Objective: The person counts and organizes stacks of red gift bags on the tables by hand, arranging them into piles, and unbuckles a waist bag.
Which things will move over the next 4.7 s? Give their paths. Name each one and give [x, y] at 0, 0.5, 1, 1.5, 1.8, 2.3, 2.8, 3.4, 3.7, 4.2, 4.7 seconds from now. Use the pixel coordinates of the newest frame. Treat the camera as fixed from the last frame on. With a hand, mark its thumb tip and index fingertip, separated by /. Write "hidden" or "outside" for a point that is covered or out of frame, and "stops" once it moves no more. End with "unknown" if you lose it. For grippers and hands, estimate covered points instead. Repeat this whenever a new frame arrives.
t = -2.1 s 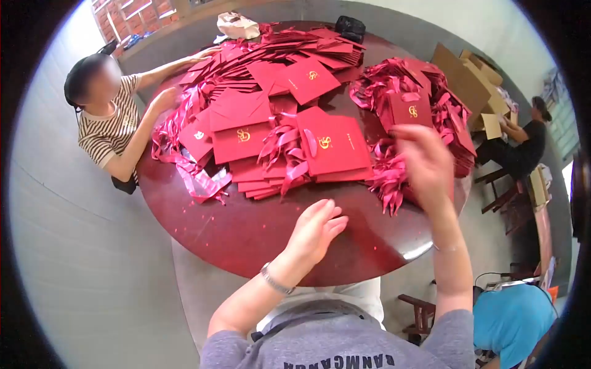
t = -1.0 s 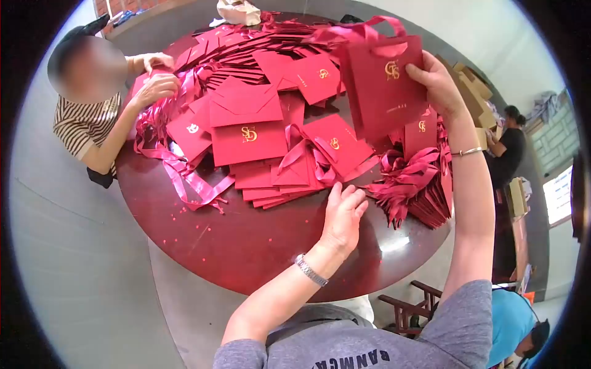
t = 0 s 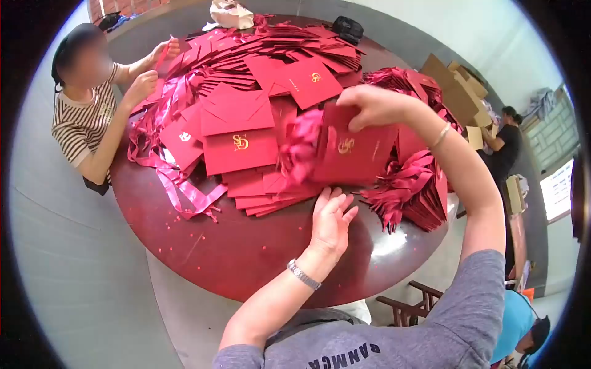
stack of red gift bags with ribbon handles: [353, 148] [349, 142] [355, 63] [295, 70] [302, 67] stops
black mesh waist bag: hidden hidden hidden hidden hidden hidden hidden hidden hidden [477, 291] [481, 277]
left hand: [342, 195]/[334, 182] [343, 197]/[327, 188] [344, 199]/[330, 188] [345, 199]/[336, 190] [345, 197]/[336, 188] [355, 206]/[349, 193] [374, 219]/[374, 202] [364, 321]/[370, 312] [409, 298]/[405, 288] [481, 286]/[473, 286] [486, 276]/[481, 273]
right hand: [355, 129]/[338, 112] [351, 136]/[334, 93] [371, 52]/[375, 23] [298, 63]/[330, 50] [326, 41]/[331, 41] [371, 320]/[368, 319] [364, 342]/[360, 342] [361, 324]/[353, 320] [417, 314]/[410, 311] [480, 297]/[473, 292] [477, 284]/[472, 278]

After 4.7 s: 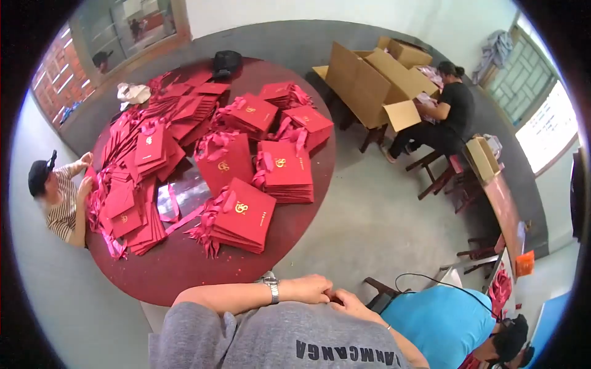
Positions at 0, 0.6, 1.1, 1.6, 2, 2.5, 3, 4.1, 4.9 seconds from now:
black mesh waist bag: [331, 299] [317, 289] [327, 297] [331, 297] [266, 294] [257, 304] [271, 306] [368, 304] [289, 312]
left hand: [327, 301]/[326, 295] [306, 288]/[305, 281] [312, 297]/[317, 292] [302, 291]/[308, 285] [249, 301]/[248, 284] [242, 312]/[241, 295] [267, 314]/[267, 306] outside [241, 348]/[240, 346]
right hand: [328, 306]/[327, 298] [327, 300]/[325, 291] [331, 306]/[330, 293] [348, 301]/[348, 290] [292, 294]/[285, 289] [281, 302]/[281, 296] [286, 308]/[285, 302] [388, 261]/[378, 255] [367, 272]/[353, 263]

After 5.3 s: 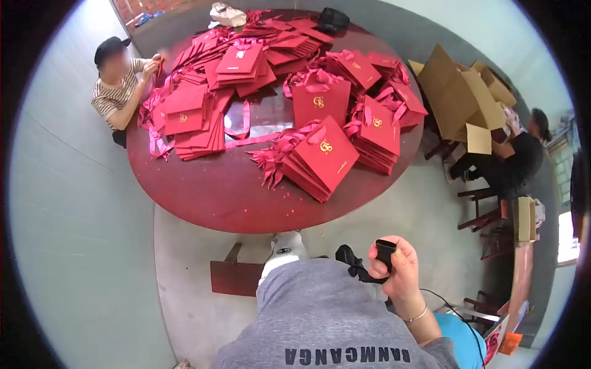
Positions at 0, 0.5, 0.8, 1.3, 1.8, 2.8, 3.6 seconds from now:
black mesh waist bag: [351, 261] [334, 267] [316, 248] [302, 226] [364, 226] [266, 126] [180, 119]
left hand: [248, 299]/[248, 296] [318, 279]/[324, 257] [362, 280]/[366, 275] [332, 275]/[329, 273] [389, 248]/[389, 258] outside [142, 54]/[150, 54]
right hand: [398, 250]/[380, 244] [382, 260]/[362, 253] [405, 256]/[400, 228] [548, 181]/[562, 125] [527, 243]/[544, 220] [356, 238]/[354, 230] [234, 148]/[233, 147]

